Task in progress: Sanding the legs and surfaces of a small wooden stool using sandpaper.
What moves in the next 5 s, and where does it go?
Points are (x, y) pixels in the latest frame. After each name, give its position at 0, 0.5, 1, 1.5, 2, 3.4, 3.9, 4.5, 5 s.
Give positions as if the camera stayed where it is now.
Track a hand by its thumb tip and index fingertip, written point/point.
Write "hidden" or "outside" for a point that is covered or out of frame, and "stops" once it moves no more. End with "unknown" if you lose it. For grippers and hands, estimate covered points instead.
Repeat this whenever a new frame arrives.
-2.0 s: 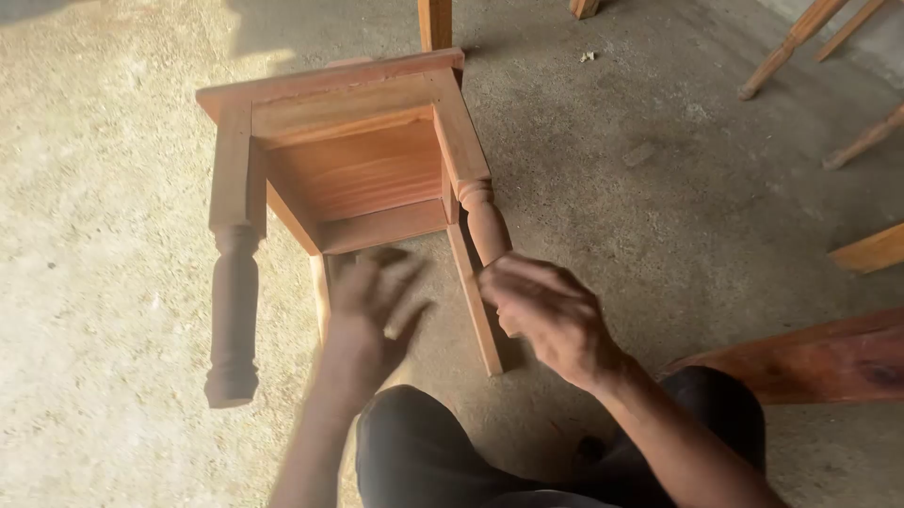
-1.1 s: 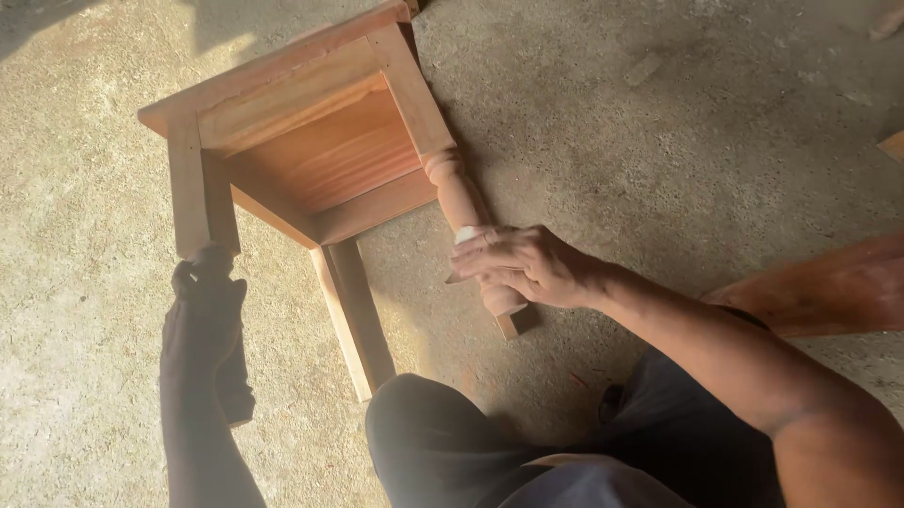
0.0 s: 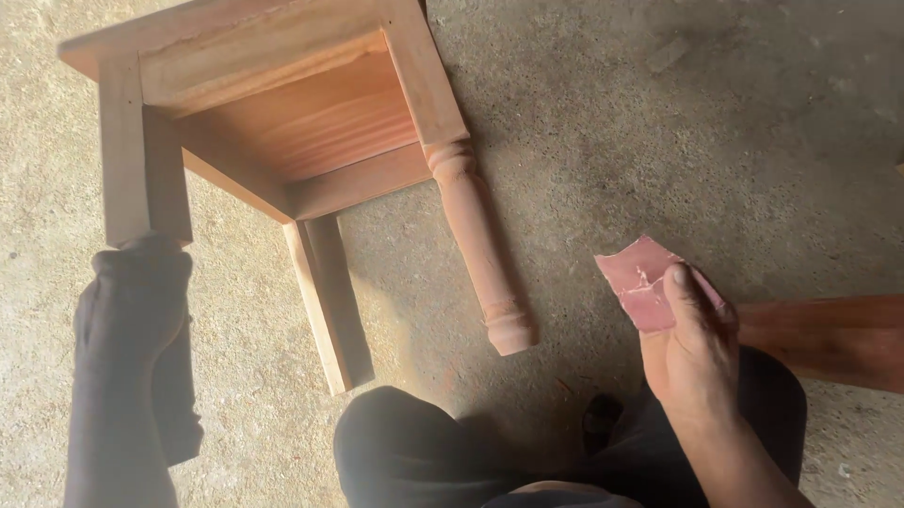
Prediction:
small wooden chair with turned legs: (290, 113) (310, 98) (277, 111) (261, 113) (278, 111) (252, 120) (259, 111) (241, 119) (243, 122)
piece of reddish sandpaper: (643, 282) (577, 262) (507, 196) (441, 175) (471, 294) (571, 264) (463, 283) (404, 166) (413, 190)
left hand: (182, 254)/(168, 248) (185, 244)/(167, 239) (176, 245)/(152, 250) (165, 242)/(144, 250) (163, 244)/(165, 249) (163, 252)/(148, 259) (154, 253)/(126, 271) (142, 256)/(125, 276) (141, 263)/(124, 280)
right hand: (677, 272)/(655, 266) (595, 254)/(563, 236) (527, 202)/(499, 189) (462, 196)/(434, 196) (475, 349)/(466, 349) (577, 270)/(555, 255) (482, 285)/(445, 283) (430, 182)/(413, 181) (440, 209)/(414, 209)

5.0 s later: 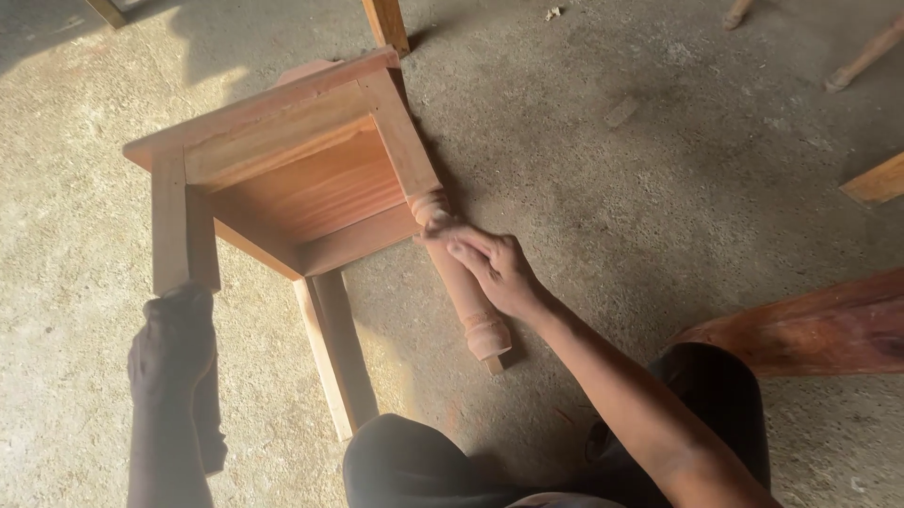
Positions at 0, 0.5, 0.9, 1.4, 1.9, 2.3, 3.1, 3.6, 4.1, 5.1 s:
small wooden chair with turned legs: (304, 179) (311, 174) (307, 174) (316, 186) (298, 214) (287, 201) (283, 196) (300, 186) (309, 186) (296, 181)
piece of reddish sandpaper: (435, 230) (474, 292) (469, 283) (442, 277) (434, 255) (423, 255) (403, 221) (506, 304) (488, 249) (445, 267)
left hand: (202, 292)/(181, 309) (206, 292)/(194, 301) (204, 293)/(179, 308) (239, 298)/(213, 273) (195, 386)/(233, 365) (171, 367)/(205, 342) (213, 299)/(198, 283) (227, 295)/(210, 286) (232, 296)/(217, 279) (216, 289)/(184, 284)
right hand: (456, 246)/(435, 246) (489, 303)/(464, 300) (484, 290)/(462, 288) (453, 299)/(439, 297) (447, 261)/(431, 256) (436, 256)/(427, 252) (417, 246)/(402, 243) (522, 274)/(497, 268) (487, 251)/(482, 253) (459, 293)/(434, 287)

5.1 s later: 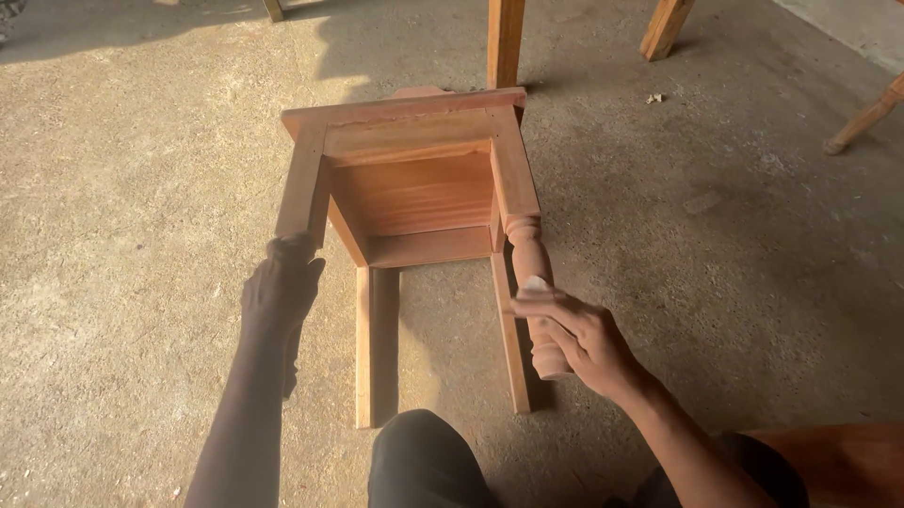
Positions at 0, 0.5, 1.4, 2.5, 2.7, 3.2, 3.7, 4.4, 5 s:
small wooden chair with turned legs: (414, 188) (407, 208) (424, 193) (386, 256) (384, 262) (401, 274) (499, 251) (468, 228) (506, 225)
piece of reddish sandpaper: (534, 292) (606, 253) (667, 311) (586, 200) (431, 166) (445, 210) (572, 242) (510, 168) (542, 189)
left hand: (321, 258)/(294, 246) (319, 268)/(272, 261) (554, 282)/(558, 292) (396, 481)/(359, 463) (400, 507)/(377, 476) (394, 500)/(379, 468) (328, 420)/(347, 367) (309, 365)/(308, 346) (329, 355)/(321, 361)
right hand: (540, 319)/(519, 308) (626, 222)/(608, 242) (686, 313)/(671, 321) (600, 179)/(589, 194) (442, 152)/(445, 151) (434, 220)/(458, 211) (564, 244)/(592, 263) (507, 182)/(499, 176) (519, 205)/(505, 191)

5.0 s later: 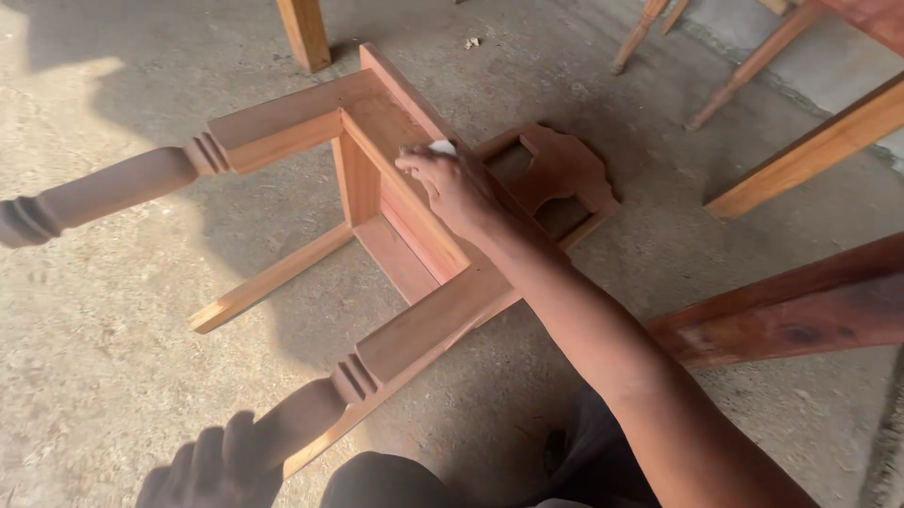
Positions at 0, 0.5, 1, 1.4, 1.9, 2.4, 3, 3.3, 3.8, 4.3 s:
small wooden chair with turned legs: (410, 198) (396, 206) (404, 213) (396, 207) (401, 212) (398, 216) (396, 217) (405, 215) (389, 215) (390, 220)
piece of reddish sandpaper: (439, 150) (453, 192) (484, 244) (460, 219) (464, 203) (449, 154) (435, 154) (486, 193) (487, 209) (489, 217)
left hand: (252, 418)/(245, 430) (241, 428)/(232, 437) (232, 428)/(232, 450) (235, 442)/(236, 459) (247, 429)/(233, 458) (236, 437)/(235, 437) (236, 440)/(232, 456) (240, 442)/(229, 434) (229, 447)/(218, 460) (227, 450)/(217, 466)
right hand: (420, 172)/(400, 159) (435, 219)/(417, 210) (475, 277)/(453, 267) (455, 253)/(431, 241) (456, 229)/(436, 216) (458, 167)/(437, 152) (444, 175)/(430, 163) (492, 213)/(465, 198) (488, 237)/(466, 216) (489, 239)/(461, 222)

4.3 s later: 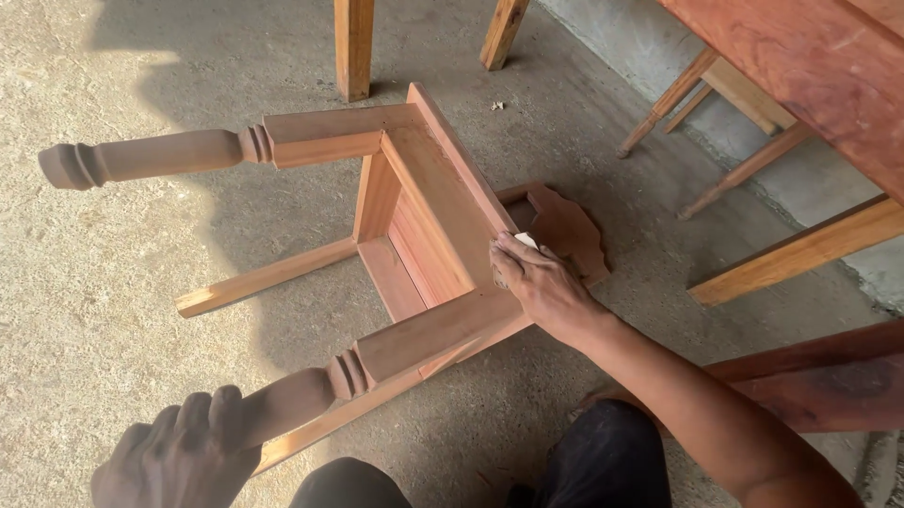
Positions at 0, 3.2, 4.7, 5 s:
small wooden chair with turned legs: (431, 226) (455, 231) (526, 244) (491, 241)
piece of reddish sandpaper: (521, 243) (455, 139) (460, 230) hidden
left hand: (231, 411)/(217, 425) (292, 396)/(273, 367) (462, 239)/(449, 227) (490, 187)/(472, 194)
right hand: (517, 263)/(494, 242) (451, 145)/(449, 139) (592, 247)/(581, 228) (548, 252)/(533, 243)

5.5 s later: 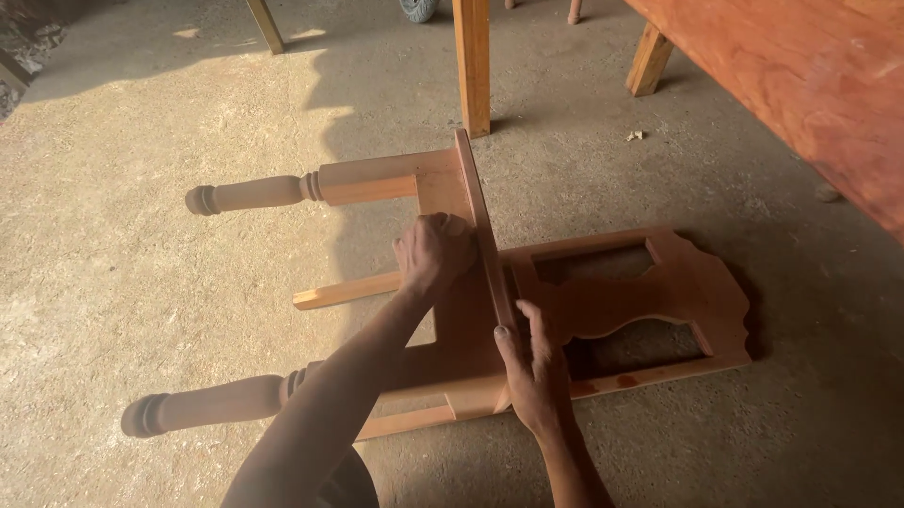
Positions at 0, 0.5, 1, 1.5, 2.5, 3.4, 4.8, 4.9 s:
small wooden chair with turned legs: (463, 289) (462, 283) (464, 288) (431, 252) (399, 259) (405, 264) (409, 258) (407, 257)
piece of reddish sandpaper: hidden hidden (462, 203) (439, 297) (449, 255) (441, 160) (455, 186) (457, 186)
left hand: (460, 233)/(450, 233) (456, 204)/(447, 202) (461, 202)/(456, 215) (414, 275)/(443, 275) (418, 335)/(435, 267) (413, 378)/(431, 298) stops
right hand: (500, 329)/(517, 304) (501, 330)/(515, 305) (506, 332)/(519, 308) (466, 346)/(500, 304) (458, 265)/(444, 248) (447, 175)/(437, 153) (466, 206)/(451, 182) (468, 205)/(453, 182)

